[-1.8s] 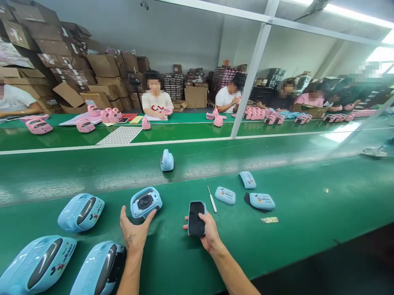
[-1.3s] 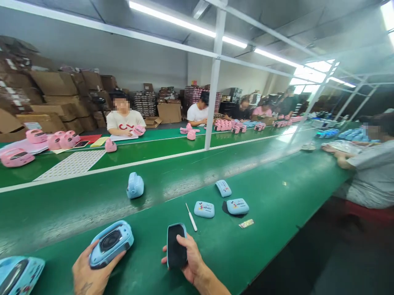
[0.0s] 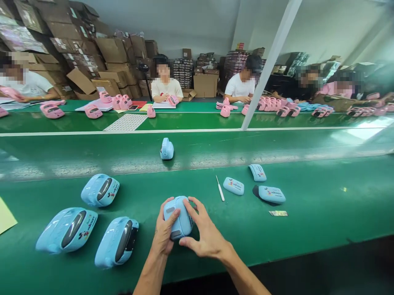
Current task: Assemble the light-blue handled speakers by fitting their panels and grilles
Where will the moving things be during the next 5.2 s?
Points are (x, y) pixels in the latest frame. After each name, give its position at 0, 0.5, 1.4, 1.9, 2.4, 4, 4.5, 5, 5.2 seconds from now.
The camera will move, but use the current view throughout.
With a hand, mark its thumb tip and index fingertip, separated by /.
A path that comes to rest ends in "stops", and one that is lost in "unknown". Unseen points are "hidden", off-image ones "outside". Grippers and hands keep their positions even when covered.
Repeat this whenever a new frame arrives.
light-blue handled speaker: (177, 217) (176, 228) (182, 224) (190, 204) (186, 206) (200, 151) stops
light-blue handled speaker: (117, 243) (117, 243) (117, 243) (117, 243) (117, 243) (117, 243) (123, 239) (128, 236) (155, 215)
curved light-blue panel with black lining: (185, 216) (188, 227) (193, 224) (189, 209) (186, 197) hidden hidden hidden hidden
curved light-blue panel with black lining: (233, 186) (233, 186) (233, 186) (233, 186) (233, 186) (233, 186) (233, 184) (222, 191) (206, 202)
left hand: (181, 208)/(173, 199) (178, 225)/(174, 203) (184, 214)/(177, 205) (185, 217)/(177, 197) (169, 196)/(180, 193) (39, 271)/(18, 276) unknown
right hand: (176, 248)/(182, 202) (185, 261)/(178, 208) (187, 256)/(179, 206) (195, 214)/(199, 194) (196, 197)/(191, 194) (210, 157)/(213, 152) (238, 195)/(236, 182) (228, 191)/(219, 188) (213, 198)/(202, 197)

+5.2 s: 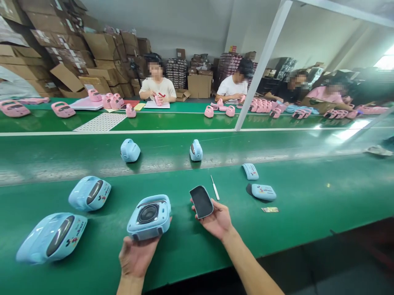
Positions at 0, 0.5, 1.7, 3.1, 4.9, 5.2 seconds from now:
light-blue handled speaker: (150, 217) (166, 223) (173, 231) (178, 207) (200, 147) (200, 147)
curved light-blue panel with black lining: (201, 202) (176, 215) (180, 230) (176, 199) hidden hidden
curved light-blue panel with black lining: (263, 192) (263, 192) (263, 192) (263, 192) (260, 185) (272, 173)
left hand: (121, 228)/(142, 208) (159, 214)/(156, 207) (172, 222)/(165, 213) (162, 195)/(169, 198) unknown
right hand: (209, 198)/(197, 198) (174, 226)/(174, 203) (175, 267)/(166, 218) (185, 192)/(179, 196) (268, 196)/(251, 180) (269, 184)/(267, 163)

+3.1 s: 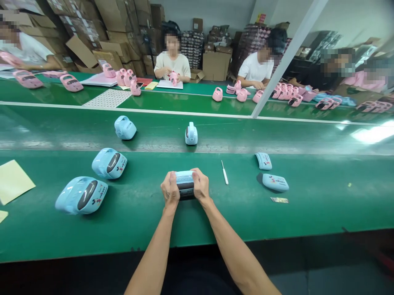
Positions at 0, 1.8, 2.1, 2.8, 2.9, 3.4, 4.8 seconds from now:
light-blue handled speaker: (185, 184) (211, 129) stops
light-blue handled speaker: (81, 196) (81, 196) (81, 196) (81, 196) (81, 196) (81, 196) (161, 199)
curved light-blue panel with black lining: (275, 183) (271, 173) (288, 162) (292, 168) (280, 172) (226, 181) (213, 176)
light-blue Mickey print panel: (98, 197) (98, 197) (98, 197) (98, 197) (98, 197) (98, 197) (160, 204)
right hand: (194, 171)/(188, 174) (276, 185)/(261, 168) (281, 173)/(282, 152) (294, 178)/(281, 160) (281, 184)/(270, 162) (229, 178)/(223, 173) (227, 173)/(226, 172)

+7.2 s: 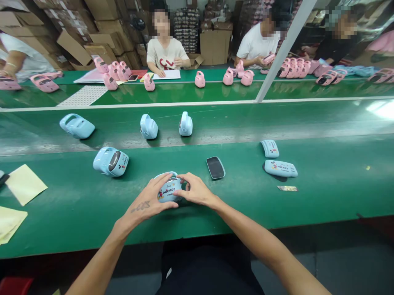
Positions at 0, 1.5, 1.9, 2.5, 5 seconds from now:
light-blue handled speaker: (169, 188) hidden hidden (175, 269) hidden

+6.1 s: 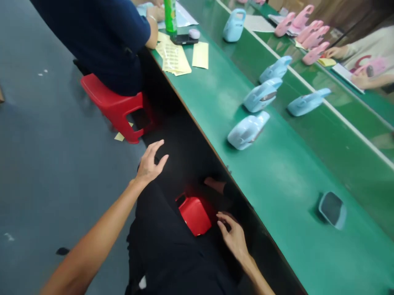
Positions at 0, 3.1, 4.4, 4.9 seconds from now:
light-blue handled speaker: (248, 131) (250, 105) (393, 146) (393, 146)
curved light-blue panel with black lining: (332, 210) (326, 186) (361, 156) (358, 185)
left hand: (166, 156)/(163, 141) (249, 119)/(239, 98) (355, 147)/(347, 127) (366, 172)/(368, 153)
right hand: (219, 220)/(215, 216) (307, 202)/(328, 173) (350, 170)/(343, 156) (354, 184)/(334, 173)

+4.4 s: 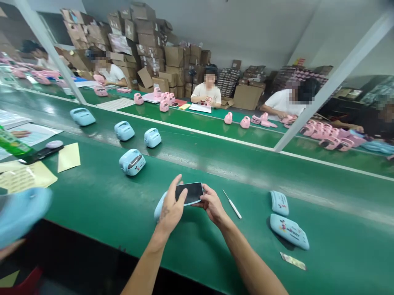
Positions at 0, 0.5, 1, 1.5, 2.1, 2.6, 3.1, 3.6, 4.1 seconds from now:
light-blue handled speaker: (161, 208) (161, 208) (169, 208) (169, 219) (170, 221) (174, 223) (180, 223) (178, 226) (176, 229)
curved light-blue panel with black lining: (190, 193) (201, 208) (222, 210) (224, 217) (220, 217) (215, 216) (213, 211) (187, 224) (186, 227)
left hand: (186, 189)/(182, 176) (194, 203)/(194, 186) (164, 234)/(163, 195) (147, 215)/(166, 201) (160, 225)/(160, 208) (159, 216)/(165, 205) (173, 216)/(170, 205) (180, 220)/(170, 208) (181, 223)/(171, 209)
right hand: (199, 198)/(195, 188) (210, 200)/(202, 199) (231, 209)/(224, 198) (233, 208)/(222, 204) (233, 206)/(222, 199) (225, 208)/(222, 198) (226, 215)/(215, 193) (186, 253)/(185, 205) (180, 262)/(179, 208)

